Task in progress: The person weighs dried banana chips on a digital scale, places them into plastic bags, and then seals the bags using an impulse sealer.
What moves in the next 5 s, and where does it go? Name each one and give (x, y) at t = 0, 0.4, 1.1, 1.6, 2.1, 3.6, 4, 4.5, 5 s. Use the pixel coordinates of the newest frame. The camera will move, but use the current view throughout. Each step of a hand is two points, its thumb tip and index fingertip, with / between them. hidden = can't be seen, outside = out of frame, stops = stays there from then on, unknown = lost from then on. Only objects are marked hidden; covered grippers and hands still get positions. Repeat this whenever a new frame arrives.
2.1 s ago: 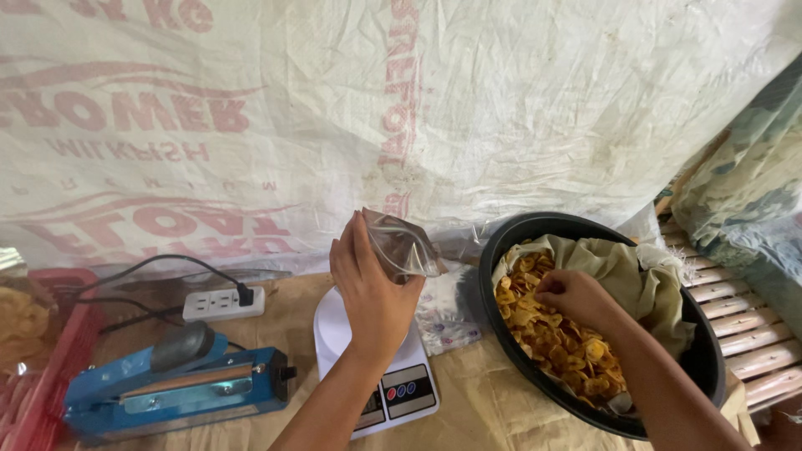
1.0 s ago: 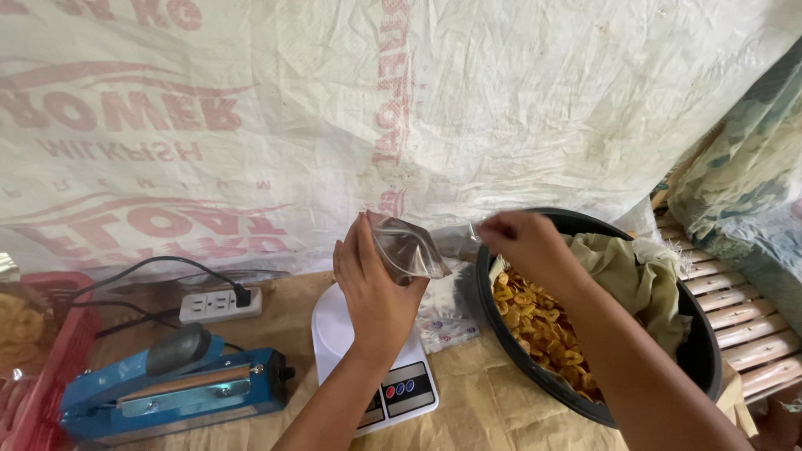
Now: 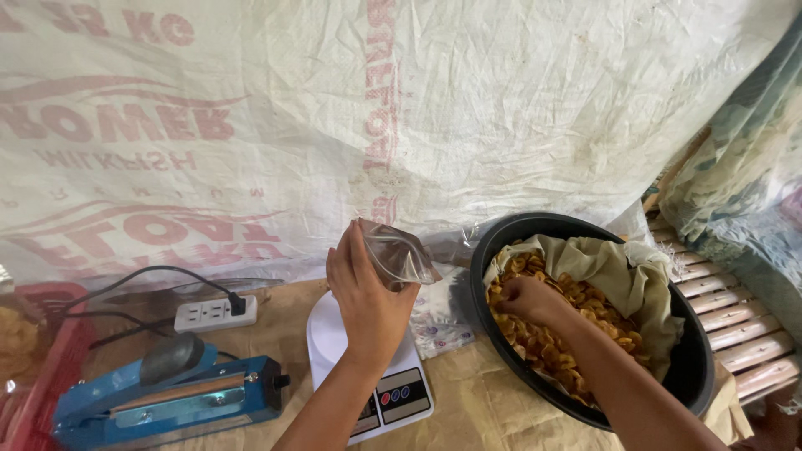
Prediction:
banana chip: hidden hidden hidden hidden hidden hidden (556, 289) (489, 233) hidden
right hand: (499, 307)/(508, 307) (470, 225)/(471, 216) (519, 276)/(522, 272) (562, 314)/(551, 303) (555, 285)/(553, 284) (553, 299)/(553, 297) (570, 293)/(566, 286) (501, 233)/(495, 218) (555, 261)/(567, 260)

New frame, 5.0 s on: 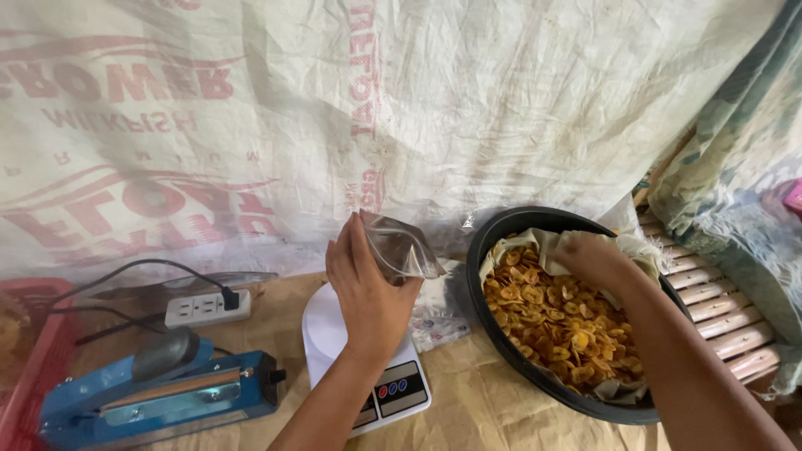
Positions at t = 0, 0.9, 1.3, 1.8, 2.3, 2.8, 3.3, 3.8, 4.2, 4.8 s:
right hand: (546, 251)/(558, 251) (536, 308)/(539, 291) (552, 263)/(552, 259) (463, 230)/(459, 217) (583, 319)/(581, 313) (486, 244)/(478, 236) (480, 229)/(477, 219) (572, 301)/(575, 294) (555, 278)/(549, 273) (565, 269)/(554, 265)

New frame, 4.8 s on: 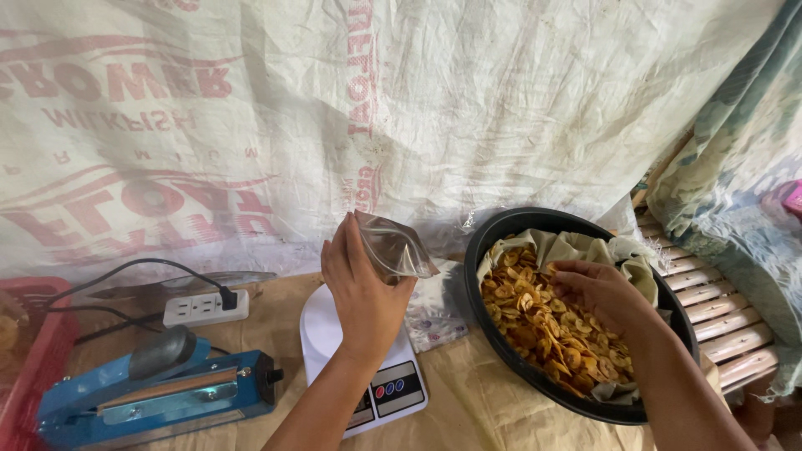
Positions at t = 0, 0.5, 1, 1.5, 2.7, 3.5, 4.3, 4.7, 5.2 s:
right hand: (563, 272)/(553, 267) (561, 274)/(544, 273) (552, 279)/(546, 280) (486, 281)/(492, 279) (489, 225)/(484, 215) (546, 282)/(540, 282) (548, 258)/(540, 256) (536, 251)/(527, 249) (412, 228)/(404, 205)

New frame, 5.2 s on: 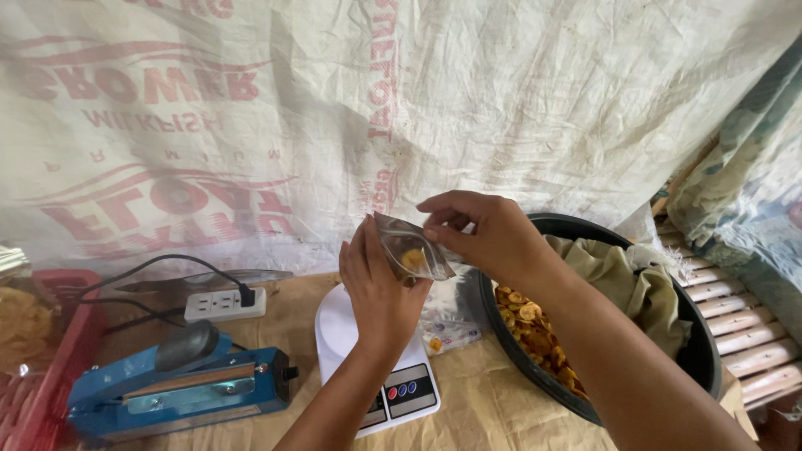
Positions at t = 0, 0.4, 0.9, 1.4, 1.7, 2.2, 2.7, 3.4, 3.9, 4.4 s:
right hand: (435, 229)/(427, 207) (448, 331)/(441, 325) (518, 291)/(514, 289) (539, 304)/(541, 300) (553, 302)/(550, 295) (565, 295)/(556, 292) (439, 232)/(429, 214) (564, 349)/(563, 312) (595, 299)/(578, 298) (595, 310)/(595, 295)

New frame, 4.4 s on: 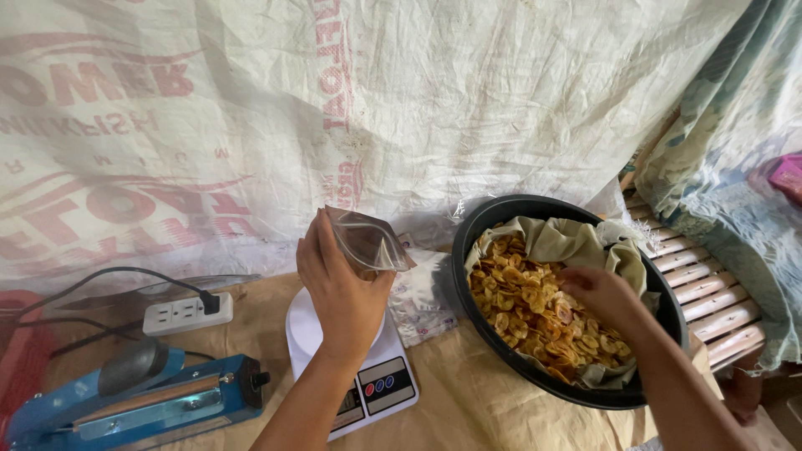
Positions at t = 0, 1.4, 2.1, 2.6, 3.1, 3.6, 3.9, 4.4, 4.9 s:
clear and silver zip pouch: (365, 247) (374, 250) (373, 255) (370, 253) (370, 251) (375, 255) (375, 257) (366, 271) (339, 263)
banana chip: hidden hidden hidden hidden hidden (467, 233) (385, 256) hidden hidden
left hand: (396, 265)/(324, 212) (403, 273)/(334, 218) (401, 272)/(332, 220) (399, 272)/(329, 217) (400, 269)/(332, 217) (402, 273)/(328, 226) (403, 273)/(330, 224) (371, 261)/(300, 202) (313, 241)/(329, 211)
right hand: (561, 289)/(561, 275) (539, 309)/(547, 298) (418, 218)/(410, 198) (539, 334)/(529, 306) (530, 287)/(523, 288) (477, 236)/(479, 236) (363, 239)/(377, 230) (392, 242)/(388, 237) (377, 259)/(367, 249)

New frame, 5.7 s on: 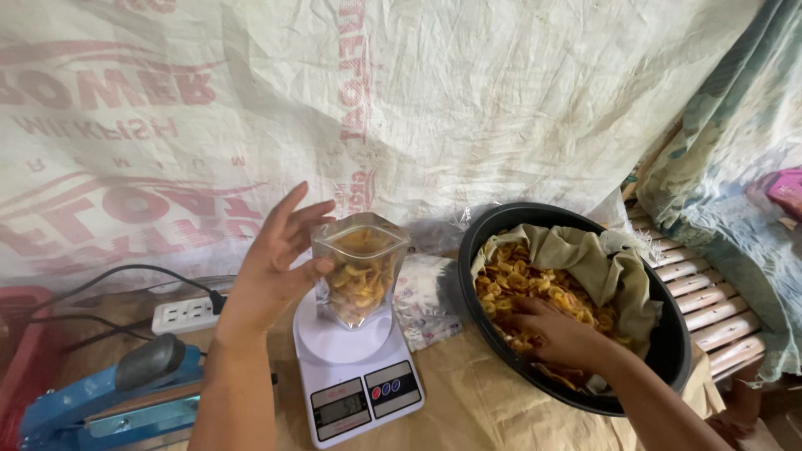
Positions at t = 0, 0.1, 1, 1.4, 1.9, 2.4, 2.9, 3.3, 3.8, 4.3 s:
left hand: (333, 266)/(306, 185) (321, 256)/(291, 176) (275, 212)/(264, 178) (290, 212)/(305, 199) (314, 238)/(314, 225) (314, 240)/(312, 237) (308, 242)/(309, 232) (310, 240)/(309, 235) (317, 239)/(314, 236) (319, 239)/(317, 235)
right hand: (522, 347)/(508, 314) (536, 339)/(522, 317) (507, 278)/(508, 274) (374, 208)/(371, 192) (544, 296)/(546, 291) (539, 300)/(533, 294) (383, 210)/(375, 189) (537, 266)/(544, 245) (561, 319)/(554, 297) (555, 289)/(564, 281)

